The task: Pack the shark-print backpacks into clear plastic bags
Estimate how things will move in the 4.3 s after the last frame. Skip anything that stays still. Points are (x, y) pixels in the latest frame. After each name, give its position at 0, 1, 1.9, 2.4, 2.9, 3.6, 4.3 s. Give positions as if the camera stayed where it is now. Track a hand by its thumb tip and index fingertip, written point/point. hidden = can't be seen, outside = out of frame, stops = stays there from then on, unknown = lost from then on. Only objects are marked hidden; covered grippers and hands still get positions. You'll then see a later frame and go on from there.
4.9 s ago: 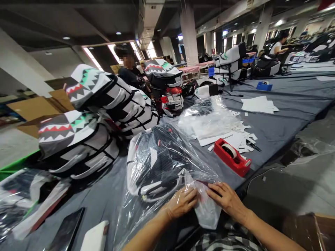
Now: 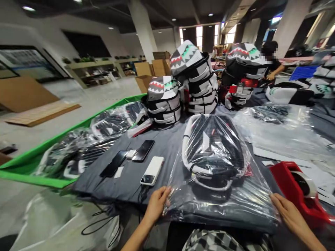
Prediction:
clear plastic bag: (217, 167) (215, 163) (214, 155) stops
left hand: (173, 185)/(167, 197) (161, 199)/(167, 196) (207, 183)/(203, 182) (209, 176)/(203, 180) (208, 173)/(203, 180) stops
right hand: (268, 193)/(272, 202) (287, 207)/(281, 208) (277, 183)/(271, 185) (275, 182)/(273, 184) outside (320, 201)/(325, 213) (261, 221)/(265, 225)

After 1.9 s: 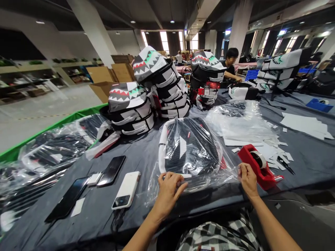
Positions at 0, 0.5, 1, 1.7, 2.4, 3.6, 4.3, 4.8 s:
left hand: (187, 183)/(183, 184) (188, 176)/(183, 181) (187, 173)/(184, 181) (189, 172)/(182, 181) (187, 171)/(184, 181) (189, 172)/(184, 180) (164, 174)/(165, 177) (160, 179)/(162, 181)
right hand: (241, 165)/(239, 168) (240, 164)/(241, 166) (282, 175)/(282, 181) (269, 169)/(274, 177) (230, 199)/(235, 201) (206, 177)/(209, 170) (233, 166)/(236, 164) (271, 168)/(271, 175)

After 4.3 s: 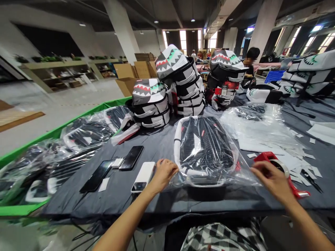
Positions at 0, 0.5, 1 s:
clear plastic bag: (207, 152) (198, 156) (197, 154)
left hand: (179, 169)/(178, 171) (173, 173)/(174, 175) (171, 168)/(172, 171)
right hand: (252, 172)/(253, 171) (294, 181)/(293, 188) (299, 204)/(299, 215)

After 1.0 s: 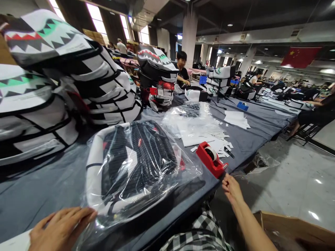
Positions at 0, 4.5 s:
left hand: (86, 215)/(94, 215) (114, 158)/(118, 154)
right hand: (223, 175)/(226, 182) (150, 149)/(148, 154)

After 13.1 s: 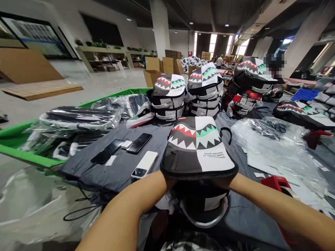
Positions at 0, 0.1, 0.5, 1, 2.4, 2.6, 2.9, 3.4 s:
black and white shark-print backpack: hidden (197, 157) (198, 156) (200, 156) (205, 150) (205, 148) (206, 147) (211, 154)

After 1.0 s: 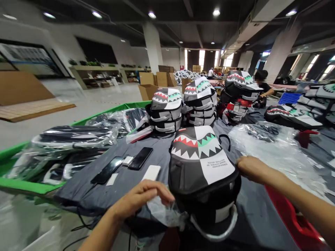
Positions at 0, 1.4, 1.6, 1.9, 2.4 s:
black and white shark-print backpack: (203, 164) (207, 158) (206, 156) (208, 155) (213, 161)
left hand: (168, 186)/(175, 192) (181, 168)/(181, 168) unknown
right hand: (237, 170)/(235, 173) (182, 158)/(180, 159) (180, 156)/(180, 157) (194, 164)/(193, 161) (236, 201)/(228, 194)

